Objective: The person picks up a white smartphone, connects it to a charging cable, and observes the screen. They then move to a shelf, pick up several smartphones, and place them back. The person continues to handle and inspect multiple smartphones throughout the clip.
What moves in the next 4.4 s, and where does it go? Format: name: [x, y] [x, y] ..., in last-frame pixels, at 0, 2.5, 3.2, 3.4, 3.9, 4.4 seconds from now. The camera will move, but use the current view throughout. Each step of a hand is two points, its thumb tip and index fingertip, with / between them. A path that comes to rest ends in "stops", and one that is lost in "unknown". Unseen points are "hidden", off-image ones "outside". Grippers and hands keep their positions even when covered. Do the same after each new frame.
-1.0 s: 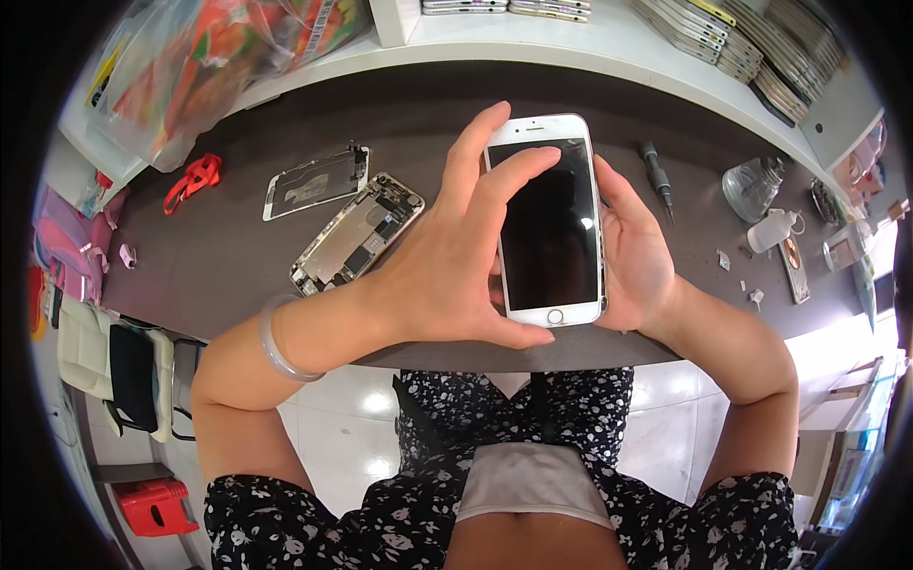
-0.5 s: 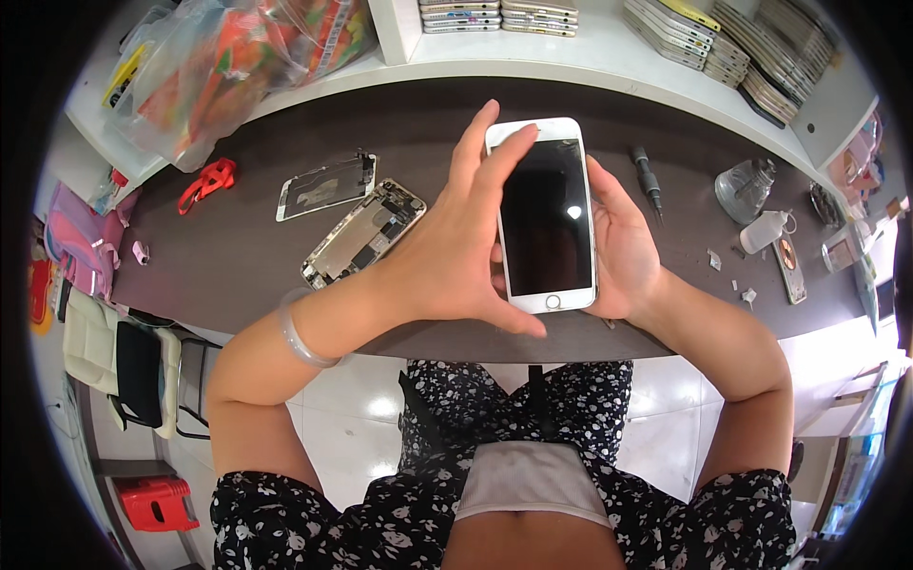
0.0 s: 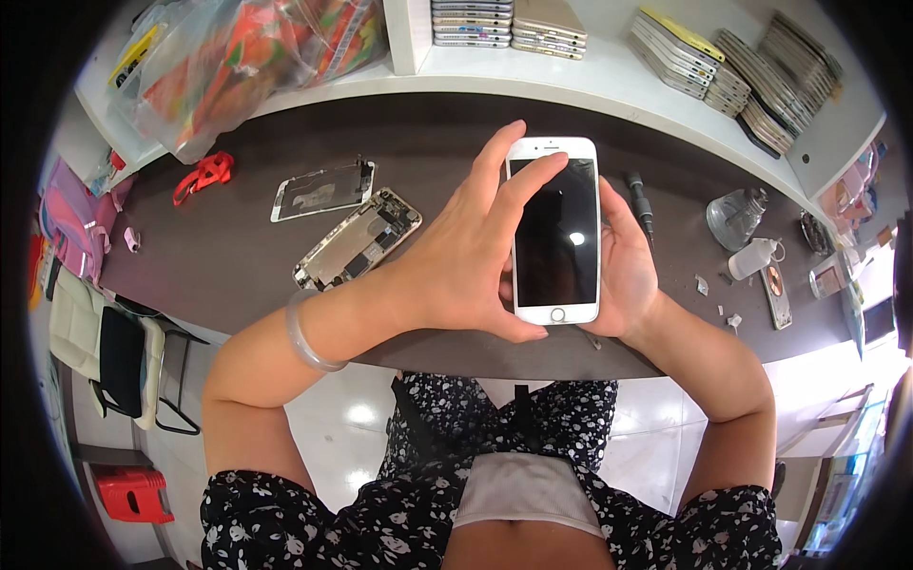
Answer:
left hand: [533, 327]/[558, 155] [532, 336]/[555, 165] [533, 338]/[557, 166] [533, 336]/[561, 172] [536, 328]/[571, 179] [544, 343]/[558, 191]

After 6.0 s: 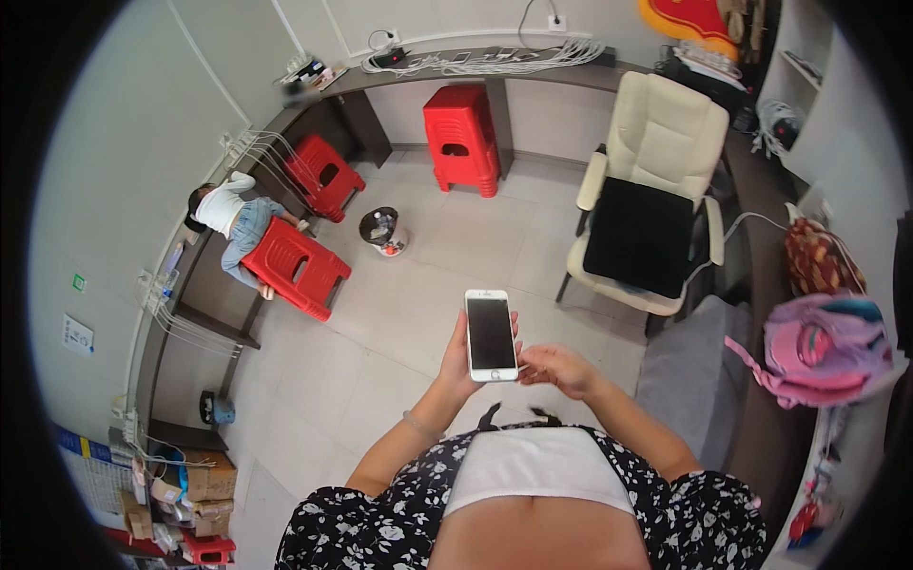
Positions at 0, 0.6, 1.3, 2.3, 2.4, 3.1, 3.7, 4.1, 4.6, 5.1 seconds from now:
white smartphone: [491, 335] [434, 164] [430, 102] [426, 72] [426, 72] [439, 32] stops
white charging cable: hidden hidden hidden [462, 77] [462, 76] [458, 30] [449, 35] stops
left hand: [457, 308]/[501, 303] [416, 151]/[445, 146] [413, 96]/[432, 91] [417, 68]/[432, 66] [417, 69]/[432, 67] [424, 30]/[444, 25] stops
right hand: [524, 351]/[511, 363] [480, 163]/[477, 170] [466, 78]/[464, 82] [458, 76]/[461, 74] [458, 75]/[461, 74] [454, 30]/[451, 32] [447, 34]/[442, 40] stops

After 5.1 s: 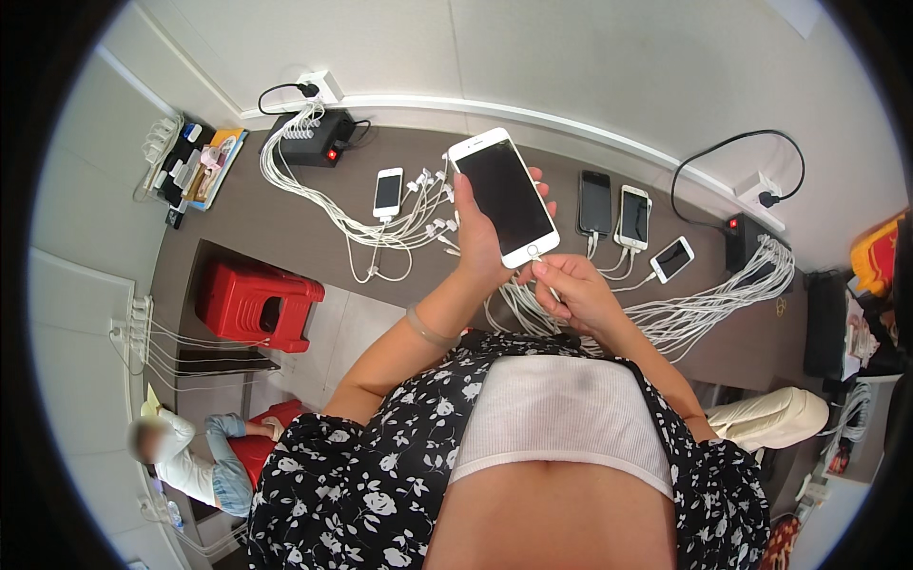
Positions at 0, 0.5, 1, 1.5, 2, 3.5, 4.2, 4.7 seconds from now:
white smartphone: [505, 198] [506, 194] [516, 212] [521, 222] [539, 235] [530, 239] stops
white charging cable: [542, 271] [544, 270] [535, 282] [534, 288] [534, 288] [526, 292] stops
left hand: [447, 174]/[520, 160] [448, 174]/[524, 161] [459, 183]/[540, 180] [481, 193]/[540, 196] [514, 235]/[541, 243] [508, 244]/[534, 250] stops
right hand: [537, 263]/[521, 284] [538, 261]/[521, 282] [556, 250]/[556, 254] [543, 249]/[530, 256] [547, 260]/[538, 243] [537, 279]/[537, 257] stops

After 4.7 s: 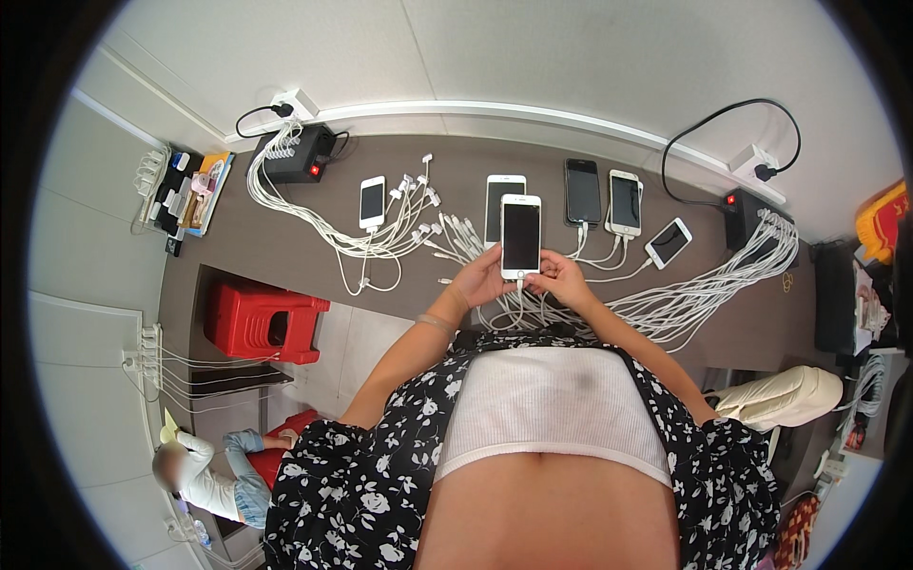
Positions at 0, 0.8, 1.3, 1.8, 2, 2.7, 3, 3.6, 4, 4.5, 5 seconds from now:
white smartphone: [521, 237] [521, 236] [521, 236] [521, 237] [522, 237] [522, 237] [522, 237] [522, 237] [523, 237] [524, 207] [534, 174]
left hand: [497, 243]/[525, 247] [499, 243]/[525, 246] [499, 244]/[524, 244] [498, 242]/[525, 246] [498, 242]/[524, 245] [499, 243]/[524, 246] [499, 244]/[523, 245] [501, 244]/[524, 243] [501, 244]/[524, 242] [495, 215]/[528, 213] [478, 194]/[527, 174]

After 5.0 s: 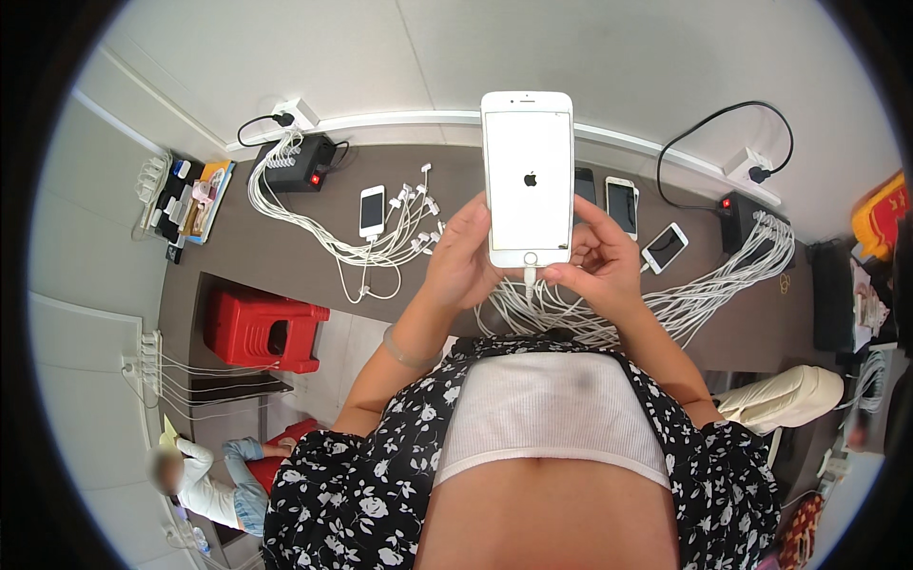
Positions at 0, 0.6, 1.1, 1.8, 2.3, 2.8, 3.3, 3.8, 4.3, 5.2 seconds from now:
white smartphone: [529, 181] [536, 188] [535, 191] [530, 193] [413, 186] [447, 192] [489, 210] [538, 220] [560, 227] [527, 199]
white charging cable: [529, 286] [536, 293] [535, 291] [529, 284] [443, 258] [459, 269] [485, 286] [525, 294] [545, 296] [522, 258]
left hand: [476, 201]/[523, 181] [505, 239]/[520, 193] [531, 272]/[520, 197] [525, 261]/[519, 198] [434, 237]/[417, 190] [453, 245]/[447, 197] [485, 265]/[485, 211] [533, 271]/[535, 221] [548, 281]/[558, 226] [527, 238]/[528, 201]
right hand: [546, 271]/[563, 194] [553, 278]/[569, 199] [548, 278]/[564, 202] [543, 272]/[556, 204] [577, 331]/[575, 286] [593, 426]/[599, 427] [585, 425]/[592, 428] [581, 427]/[589, 429] [583, 425]/[593, 426] [557, 226]/[562, 201]

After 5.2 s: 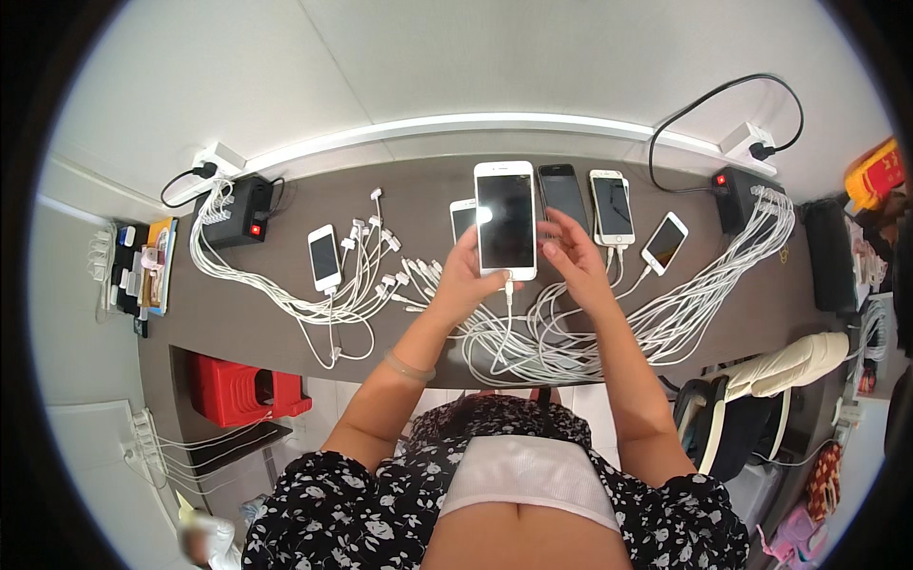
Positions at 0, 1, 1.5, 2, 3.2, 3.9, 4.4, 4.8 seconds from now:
white smartphone: [505, 221] [583, 285] [667, 306] [679, 284] [660, 261] [647, 248] stops
white charging cable: [509, 295] [560, 419] [623, 440] [642, 422] [638, 401] [630, 386] stops
left hand: [512, 271]/[506, 223] [552, 372]/[481, 214] [627, 412]/[606, 217] [642, 387]/[621, 185] [628, 365]/[588, 181] [627, 356]/[578, 177] [624, 346]/[577, 168] [624, 346]/[573, 168]
right hand: [546, 248]/[546, 214] [596, 332]/[660, 223] [690, 343]/[737, 242] [712, 311]/[738, 213] [674, 310]/[720, 193] [691, 276]/[700, 183] [691, 269]/[698, 183] [691, 268]/[697, 183]

